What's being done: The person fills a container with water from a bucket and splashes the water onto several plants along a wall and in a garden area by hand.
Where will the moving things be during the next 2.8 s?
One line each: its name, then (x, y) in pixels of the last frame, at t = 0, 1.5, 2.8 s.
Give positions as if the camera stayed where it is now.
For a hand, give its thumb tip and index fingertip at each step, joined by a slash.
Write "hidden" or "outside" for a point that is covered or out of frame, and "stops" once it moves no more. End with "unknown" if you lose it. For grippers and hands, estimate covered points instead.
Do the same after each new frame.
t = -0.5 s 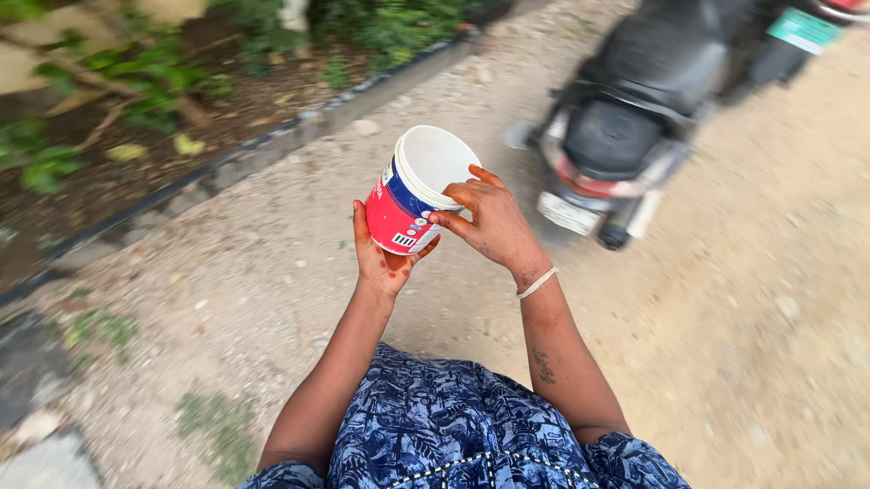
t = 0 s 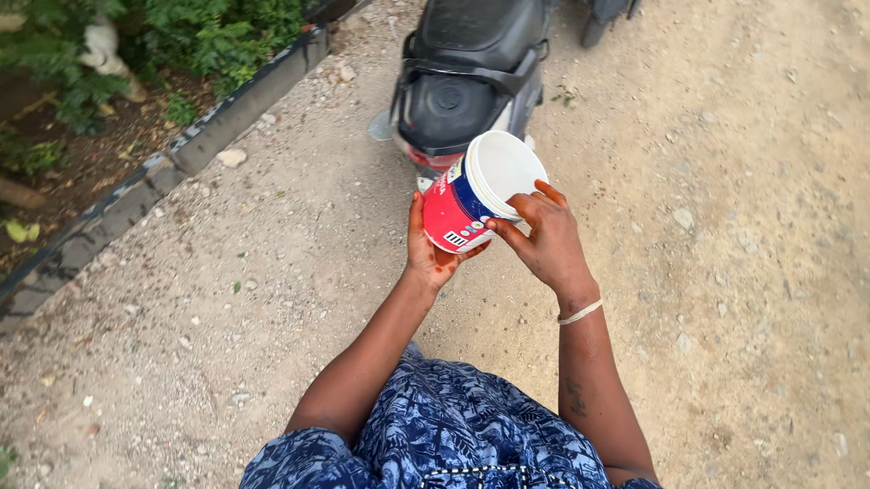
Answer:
red, blue and white plastic tub: (480, 192) outside outside
left hand: (411, 193)/(460, 188) outside outside
right hand: (485, 224)/(502, 212) outside outside

